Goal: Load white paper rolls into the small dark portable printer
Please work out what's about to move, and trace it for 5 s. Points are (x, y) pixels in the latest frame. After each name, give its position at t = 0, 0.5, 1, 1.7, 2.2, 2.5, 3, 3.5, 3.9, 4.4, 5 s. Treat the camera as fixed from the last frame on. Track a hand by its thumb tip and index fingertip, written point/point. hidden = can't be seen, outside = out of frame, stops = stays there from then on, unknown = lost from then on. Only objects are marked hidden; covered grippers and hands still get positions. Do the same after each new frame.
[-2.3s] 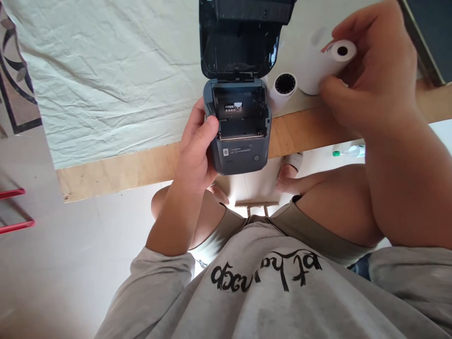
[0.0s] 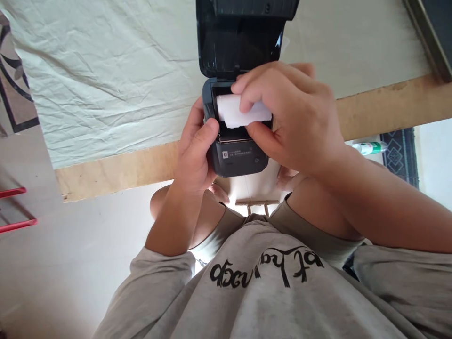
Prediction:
small dark portable printer: (237, 130) (236, 124) (240, 125) (238, 127) (238, 122) (235, 124) (238, 124) (235, 125) (239, 134) (221, 117) (231, 121)
white paper roll with narrow core: (243, 109) (236, 126) (246, 153) (243, 158) (244, 153) (238, 154) (239, 155) (241, 119) (244, 134) (357, 51) (339, 52)
left hand: (209, 105)/(224, 98) (234, 143)/(222, 96) (236, 152)/(224, 109) (234, 131)/(233, 111) (189, 103)/(231, 100) (204, 105)/(229, 106) (184, 95)/(226, 109) (201, 117)/(228, 110) (227, 127)/(234, 118) (154, 98)/(211, 105) (199, 113)/(221, 104)
right hand: (256, 117)/(238, 114) (248, 157)/(251, 149) (282, 113)/(260, 89) (259, 137)/(248, 135) (261, 136)/(249, 129) (255, 140)/(242, 125) (252, 141)/(245, 102) unknown

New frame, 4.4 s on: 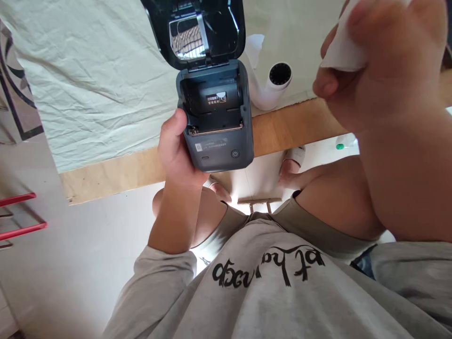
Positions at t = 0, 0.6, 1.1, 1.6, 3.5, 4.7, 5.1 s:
small dark portable printer: (215, 115) (226, 118) (227, 119) (227, 122) (226, 123) (231, 122) (233, 123)
white paper roll with narrow core: (350, 40) (335, 43) stops
white paper roll with wide black core: (273, 86) (273, 86) (275, 87) (285, 87) (259, 94) (235, 123) (239, 149)
left hand: (147, 98)/(205, 103) (193, 111)/(215, 101) (189, 108)/(219, 99) (191, 112)/(217, 100) (189, 107)/(217, 101) (228, 149)/(210, 81) (227, 143)/(213, 90)
right hand: (355, 14)/(320, 40) (307, 81)/(340, 10) (273, 101)/(270, 73) (286, 104)/(276, 75) (266, 112)/(255, 84) (287, 98)/outside (252, 129)/(245, 75)

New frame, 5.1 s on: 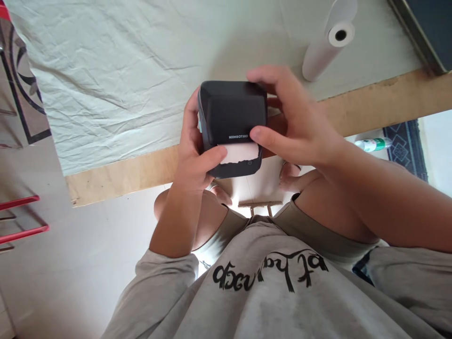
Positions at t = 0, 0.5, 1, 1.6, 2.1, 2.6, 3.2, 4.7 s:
small dark portable printer: (232, 128) (232, 131) (232, 132) (235, 132) (234, 132) (234, 132) (234, 131) (239, 137)
white paper roll with wide black core: (239, 153) (237, 156) (237, 156) (236, 156) (234, 156) (235, 156) (233, 154) (243, 134)
left hand: (226, 147)/(214, 97) (222, 132)/(222, 112) (220, 131)/(222, 111) (202, 113)/(210, 135) (205, 117)/(208, 136) (206, 114)/(208, 137) (205, 117)/(211, 135) (219, 127)/(230, 105)
right hand: (250, 134)/(243, 84) (241, 146)/(234, 86) (240, 145)/(234, 90) (245, 155)/(234, 89) (243, 155)/(232, 90) (244, 155)/(233, 90) (244, 155)/(233, 91) (252, 145)/(242, 119)

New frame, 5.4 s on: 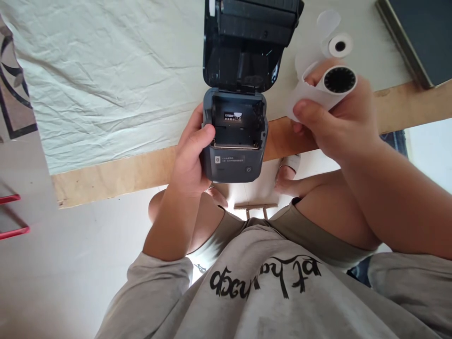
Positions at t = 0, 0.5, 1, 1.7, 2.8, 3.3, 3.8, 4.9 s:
white paper roll with narrow core: (334, 50) (334, 50) (334, 50) (333, 67) (333, 76) (294, 91) (245, 108) (241, 154)
white paper roll with wide black core: (325, 92) (287, 92) stops
left hand: (207, 115)/(226, 102) (208, 116)/(226, 106) (207, 119)/(222, 104) (211, 123)/(223, 103) (211, 118)/(225, 102) (207, 120)/(223, 102) (204, 121)/(219, 106) (236, 158)/(217, 89)
right hand: (292, 108)/(306, 104) (277, 113)/(285, 75) (356, 70)/outside (321, 92)/(315, 56) (311, 99)/(319, 61) unknown

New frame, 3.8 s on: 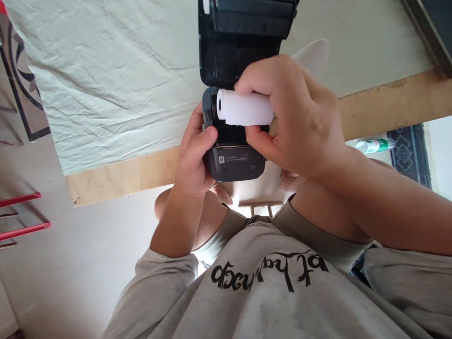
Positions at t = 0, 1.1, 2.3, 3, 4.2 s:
white paper roll with narrow core: (245, 107) (242, 154) (239, 164) (235, 160) (241, 127)
left hand: (204, 122)/(219, 105) (236, 158)/(216, 87) (199, 116)/(222, 115) (200, 116)/(216, 124) (214, 117)/(231, 111)

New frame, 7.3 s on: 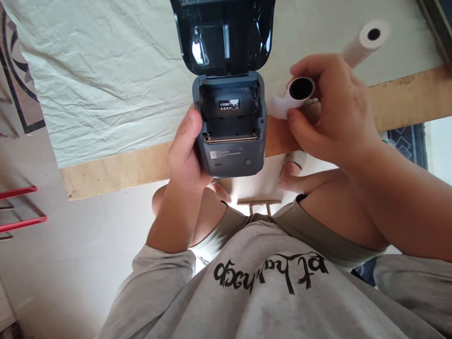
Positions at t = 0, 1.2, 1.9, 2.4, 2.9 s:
white paper roll with wide black core: (295, 96) (302, 75) (233, 124) (242, 129) (245, 152)
left hand: (194, 104)/(224, 99) (193, 99)/(223, 102) (194, 108)/(216, 98) (235, 150)/(214, 77) (226, 144)/(210, 83)
right hand: (294, 117)/(286, 84) (290, 107)/(287, 25) (245, 125)/(247, 136) unknown

